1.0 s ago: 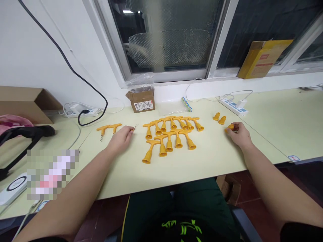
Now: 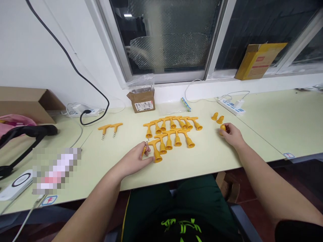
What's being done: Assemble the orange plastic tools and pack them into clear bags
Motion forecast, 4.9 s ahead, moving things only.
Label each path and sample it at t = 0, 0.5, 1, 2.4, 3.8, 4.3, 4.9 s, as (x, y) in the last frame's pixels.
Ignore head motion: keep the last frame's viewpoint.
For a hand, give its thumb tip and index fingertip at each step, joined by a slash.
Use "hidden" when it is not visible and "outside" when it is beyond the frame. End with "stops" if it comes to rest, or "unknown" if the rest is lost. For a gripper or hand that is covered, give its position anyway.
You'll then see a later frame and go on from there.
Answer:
orange T-handle with metal screw: (144, 151) (153, 146) (156, 145) (152, 123) (153, 127) (154, 129) (156, 133)
orange bell-shaped plastic sleeve: (223, 128) (210, 137) (192, 136) (175, 117) (170, 128) (172, 128) (171, 132)
left hand: (153, 155)/(147, 153) (160, 159)/(155, 152) (159, 159)/(160, 144) (158, 129)/(154, 120) (159, 126)/(159, 128) (162, 127)/(159, 130) (166, 135)/(160, 134)
right hand: (220, 130)/(221, 126) (206, 138)/(207, 135) (187, 139)/(188, 137) (177, 120)/(181, 116) (172, 131)/(174, 128) (172, 132)/(172, 130) (168, 128)/(171, 133)

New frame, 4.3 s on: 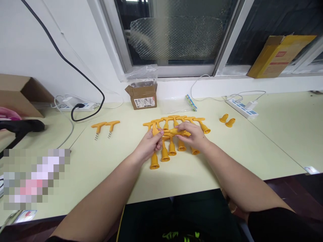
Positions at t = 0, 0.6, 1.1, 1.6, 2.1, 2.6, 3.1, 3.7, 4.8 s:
orange T-handle with metal screw: (155, 131) (158, 136) (155, 134) (158, 137) (165, 144) (200, 123) (198, 135) stops
orange T-handle with metal screw: (112, 124) (112, 124) (112, 124) (112, 124) (112, 124) (112, 124) (112, 123) (113, 124) (135, 132)
orange bell-shaped plastic sleeve: (177, 132) (176, 138) (176, 134) (180, 141) (188, 152) (210, 136) (206, 150) stops
left hand: (166, 131)/(161, 133) (170, 141)/(163, 138) (168, 136)/(161, 134) (170, 143)/(166, 139) (169, 149)/(166, 137) (133, 125)/(131, 123) (124, 132)/(119, 127) (120, 132)/(115, 125) (136, 135)/(137, 130)
right hand: (177, 136)/(178, 133) (173, 132)/(176, 138) (176, 139)/(178, 131) (176, 131)/(174, 138) (180, 149)/(181, 144) (204, 127)/(201, 126) (202, 143)/(198, 142) (215, 127)/(216, 123) (226, 125)/(231, 122)

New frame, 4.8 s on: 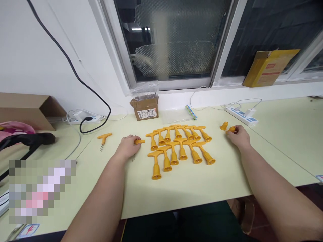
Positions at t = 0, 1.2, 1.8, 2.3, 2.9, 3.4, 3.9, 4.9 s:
orange T-handle with metal screw: (138, 142) (156, 138) (159, 140) (165, 142) (160, 146) (159, 144) (165, 149) (213, 148)
orange bell-shaped plastic sleeve: (232, 130) (200, 134) (190, 141) (186, 145) (182, 147) (179, 144) (185, 155) (217, 156)
left hand: (140, 145)/(141, 140) (162, 136)/(159, 140) (165, 139)/(161, 142) (171, 142)/(167, 145) (174, 149)/(163, 146) (173, 148)/(162, 145) (173, 155)/(165, 145) (119, 143)/(115, 140)
right hand: (228, 133)/(232, 129) (199, 137)/(199, 132) (190, 145)/(189, 139) (185, 149)/(184, 143) (176, 142)/(180, 148) (180, 146)/(181, 143) (182, 150)/(180, 150) (216, 147)/(219, 148)

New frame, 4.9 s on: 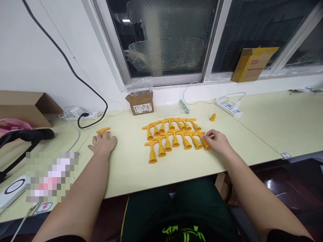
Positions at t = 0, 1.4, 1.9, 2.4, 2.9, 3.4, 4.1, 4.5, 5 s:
orange T-handle with metal screw: (103, 130) (145, 125) (149, 123) (153, 126) (154, 128) (154, 130) (154, 131) (153, 131) (147, 125)
orange bell-shaped plastic sleeve: (213, 118) (225, 115) (176, 118) (172, 128) (173, 130) (173, 133) (172, 131) (170, 130) (165, 122)
left hand: (116, 135)/(112, 133) (147, 124)/(141, 125) (152, 125)/(146, 124) (161, 128)/(155, 123) (166, 134)/(157, 127) (168, 136)/(158, 129) (168, 134)/(157, 128) (168, 133)/(156, 128) (157, 128)/(147, 120)
right hand: (204, 135)/(207, 136) (219, 116)/(224, 113) (177, 121)/(178, 117) (171, 131)/(170, 127) (169, 134)/(170, 131) (170, 126)/(171, 131) (171, 124)/(175, 131) (172, 126)/(172, 126) (175, 121)/(173, 126)

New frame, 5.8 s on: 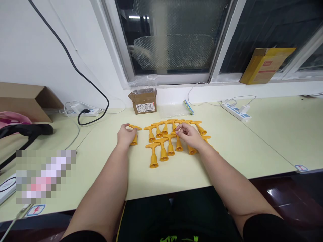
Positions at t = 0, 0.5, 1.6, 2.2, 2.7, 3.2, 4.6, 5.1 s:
clear plastic bag with colorful header: (174, 110) (174, 110) (174, 110) (178, 107) (167, 111) (172, 123) (167, 125) (166, 125)
left hand: (137, 129)/(130, 126) (137, 130)/(135, 130) (137, 128)/(137, 127) (163, 132)/(157, 121) (154, 127)/(154, 126) (150, 132)/(156, 134) (149, 124)/(146, 123) (151, 129)/(147, 128)
right hand: (176, 132)/(177, 132) (183, 126)/(184, 127) (188, 110)/(184, 108) (186, 119)/(188, 118) (195, 115)/(193, 109) (196, 114)/(197, 113) (185, 122)/(187, 113) (183, 123)/(185, 115)

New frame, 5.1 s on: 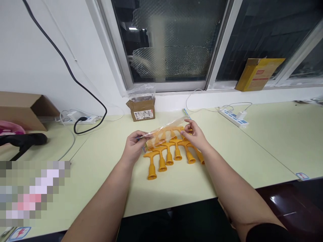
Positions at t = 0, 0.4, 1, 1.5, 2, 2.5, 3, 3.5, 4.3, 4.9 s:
clear plastic bag with colorful header: (165, 134) (162, 135) (163, 140) (164, 139) (170, 147) (170, 148) (173, 139) (164, 142) (161, 143) (147, 134)
left hand: (149, 138)/(145, 137) (145, 132)/(141, 130) (148, 134)/(145, 131) (144, 130)/(140, 129) (151, 135)/(145, 131) (151, 136)/(147, 133) (144, 131)/(144, 129) (160, 149)/(161, 129) (148, 135)/(155, 132) (131, 131)/(134, 131)
right hand: (181, 132)/(183, 123) (182, 133)/(183, 129) (178, 134)/(178, 130) (187, 129)/(180, 132) (174, 154)/(163, 151) (172, 159)/(161, 153) (184, 143)/(170, 129) (185, 132)/(169, 124) (166, 149)/(159, 143) (196, 132)/(199, 129)

